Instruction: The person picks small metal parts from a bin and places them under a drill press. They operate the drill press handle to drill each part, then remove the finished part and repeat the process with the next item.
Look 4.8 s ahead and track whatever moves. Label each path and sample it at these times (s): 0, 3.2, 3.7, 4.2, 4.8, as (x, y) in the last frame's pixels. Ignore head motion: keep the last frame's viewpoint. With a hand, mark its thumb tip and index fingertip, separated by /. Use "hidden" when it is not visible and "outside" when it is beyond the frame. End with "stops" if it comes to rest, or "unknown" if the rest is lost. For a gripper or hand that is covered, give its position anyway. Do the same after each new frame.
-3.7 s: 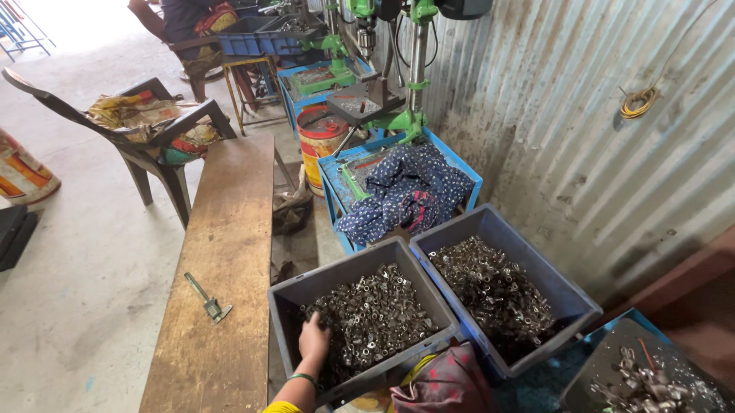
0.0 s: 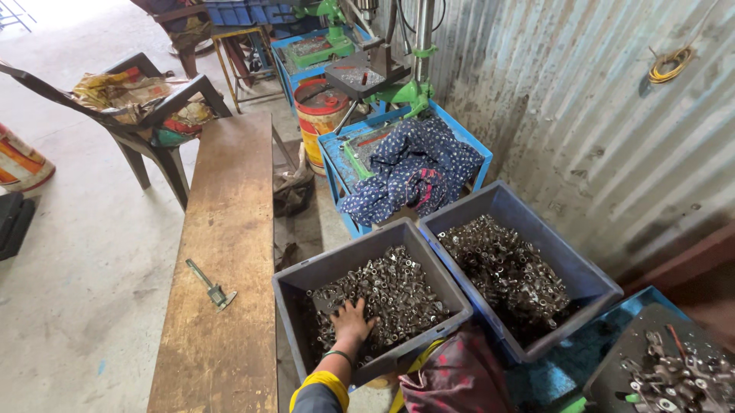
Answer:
handful of small metal parts: (342, 305) (686, 400) (719, 409) (715, 396) (720, 391)
left hand: (382, 316)/(363, 291) outside/(677, 378) outside outside outside

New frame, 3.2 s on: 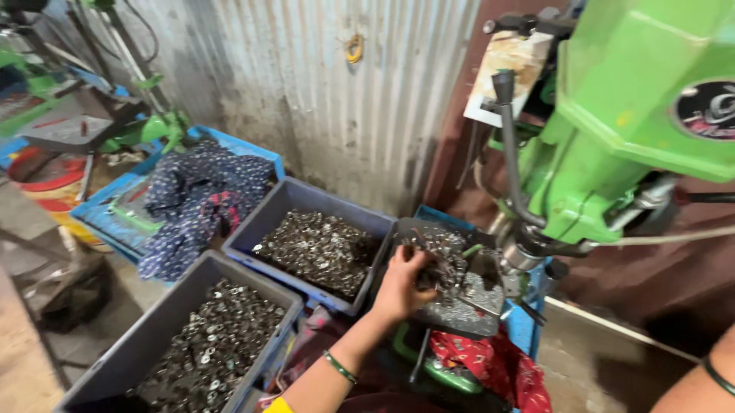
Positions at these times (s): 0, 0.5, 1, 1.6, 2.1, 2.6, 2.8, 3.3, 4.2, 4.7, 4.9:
drill press feed handle: (706, 197) (722, 205) outside outside outside outside outside outside outside outside outside
handful of small metal parts: (425, 271) (442, 264) (441, 255) (447, 248) stops
small metal part: hidden hidden hidden hidden (462, 265) (470, 269) (474, 273) (483, 277) (478, 266) (479, 278) (485, 282)
left hand: (431, 294)/(428, 259) (468, 306)/(468, 253) (469, 306)/(468, 254) (463, 296)/(465, 284) (478, 264)/(471, 267) (471, 275)/(469, 264) (474, 278)/(470, 269) (477, 281)/(479, 273) (477, 274)/(472, 271) (469, 282)/(468, 273) (478, 288)/(476, 277)

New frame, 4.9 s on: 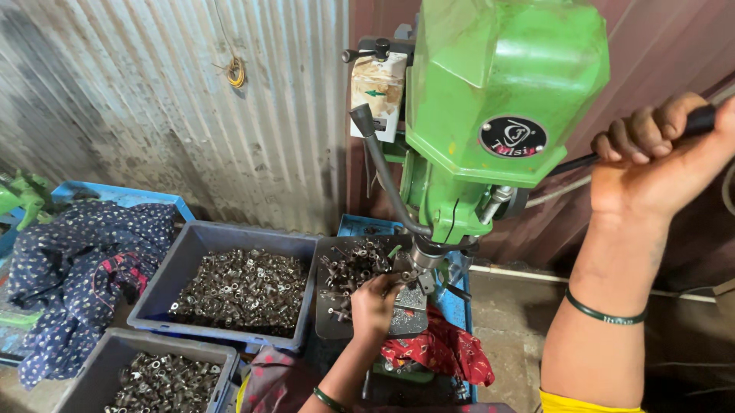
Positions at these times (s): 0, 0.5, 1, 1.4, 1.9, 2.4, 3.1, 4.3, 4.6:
drill press feed handle: (595, 158) (569, 248) (573, 225) (588, 166) (588, 167) (585, 168) (583, 178) (604, 151) (598, 155)
small metal part: (407, 278) (391, 273) (387, 271) hidden hidden hidden hidden hidden hidden
small metal part: hidden hidden hidden hidden hidden (384, 268) (392, 280) (405, 272) (393, 273)
left hand: (402, 285)/(398, 276) (399, 278)/(389, 265) (394, 279)/(391, 266) (332, 263)/(313, 240) (376, 263)/(379, 261) (391, 282)/(388, 276) (396, 288)/(393, 280) (396, 270)/(395, 278) (386, 278)/(385, 269)
right hand: outside/(676, 151) (675, 316)/(622, 306) (713, 267)/(640, 267) (724, 135)/(658, 173) outside/(656, 180) outside/(656, 181) (726, 160)/(663, 180) (722, 119)/(683, 149) (716, 109)/(680, 145)

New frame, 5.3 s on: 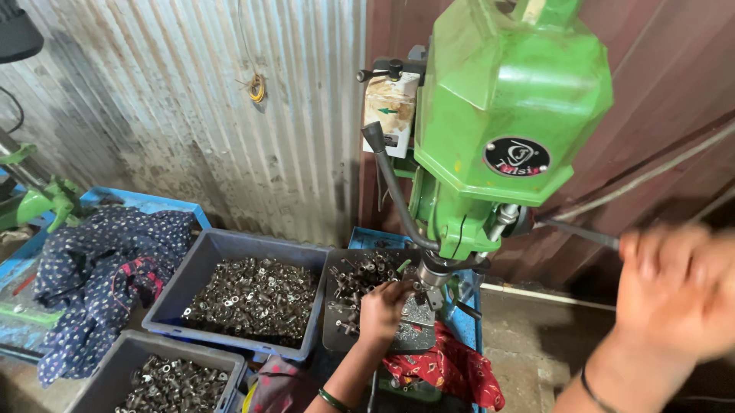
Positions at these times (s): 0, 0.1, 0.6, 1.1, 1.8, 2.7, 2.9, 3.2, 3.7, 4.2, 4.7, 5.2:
drill press feed handle: (603, 239) (588, 272) (584, 270) (602, 186) (610, 187) (584, 275) (582, 276) (590, 274) (614, 176) (602, 235) (582, 274) (612, 193)
small metal part: hidden hidden hidden hidden (408, 289) (410, 288) (409, 288) (409, 289) (399, 288) (402, 289) (386, 291) hidden
left hand: (409, 293)/(411, 284) (410, 292)/(410, 284) (410, 294)/(409, 284) (338, 270)/(322, 251) (405, 294)/(402, 286) (407, 294)/(409, 285) (408, 293)/(408, 286) (410, 295)/(410, 286) (398, 291)/(396, 289) (409, 296)/(406, 285) (396, 289)/(386, 269) (348, 271)/(330, 254)
right hand: (728, 285)/(682, 301) (705, 330)/(665, 335) (670, 351)/(651, 342) (689, 154)/(677, 197) (718, 169)/(689, 196) (696, 344)/(653, 341) (687, 353)/(643, 350) (703, 345)/(658, 342) outside/(693, 168) (734, 266)/(684, 283) (687, 353)/(652, 344) outside/(691, 208)

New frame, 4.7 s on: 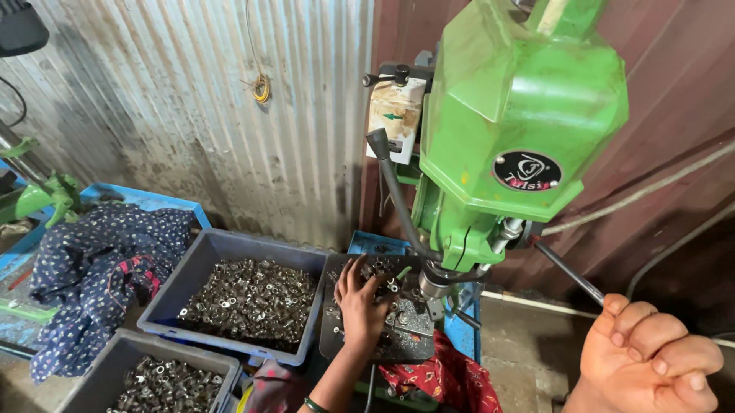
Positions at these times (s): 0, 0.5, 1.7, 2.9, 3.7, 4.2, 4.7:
drill press feed handle: (590, 289) (623, 207) (615, 208) (629, 185) (623, 192) (592, 284) (605, 271)
small metal part: hidden hidden (413, 298) (409, 283) (415, 293) stops
left hand: (397, 297)/(388, 276) (350, 276)/(332, 259) (417, 303)/(408, 293) (408, 283)/(400, 291) (411, 303)/(410, 290) stops
right hand: (699, 375)/(662, 364) outside/(705, 226) outside/(702, 233) outside/(709, 188) outside/(708, 199) (698, 366)/(659, 358) (734, 330)/(686, 326)

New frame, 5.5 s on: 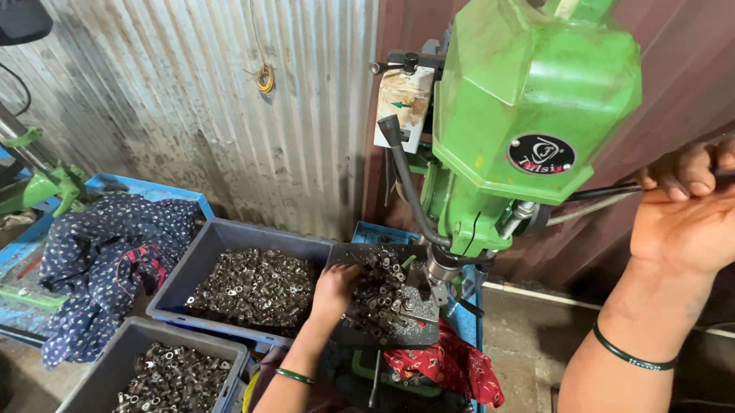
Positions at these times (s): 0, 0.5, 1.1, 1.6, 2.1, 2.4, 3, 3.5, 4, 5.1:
drill press feed handle: (629, 188) (622, 189) (626, 191) (626, 193) (593, 276) (597, 273) (634, 176) (630, 176) (606, 255) (620, 196)
small metal part: hidden hidden (393, 283) (420, 286) (398, 277) hidden hidden hidden hidden hidden
small metal part: hidden hidden hidden hidden hidden hidden (405, 282) (420, 289) (416, 283) hidden
left hand: (359, 280)/(363, 271) (346, 282)/(348, 272) (384, 294)/(382, 282) (418, 296)/(412, 285) (406, 283)/(393, 262) (374, 269)/(358, 245) (404, 284)/(404, 282) (417, 296)/(414, 286) (414, 289)/(414, 279) (329, 265)/(318, 248)
right hand: outside/(712, 191) outside/(708, 203) outside/(707, 206) outside/(711, 220) (700, 359)/(665, 349) (715, 356)/(675, 339) outside/(707, 168) outside/(708, 167) (731, 321)/(681, 322) (725, 201)/(684, 211)

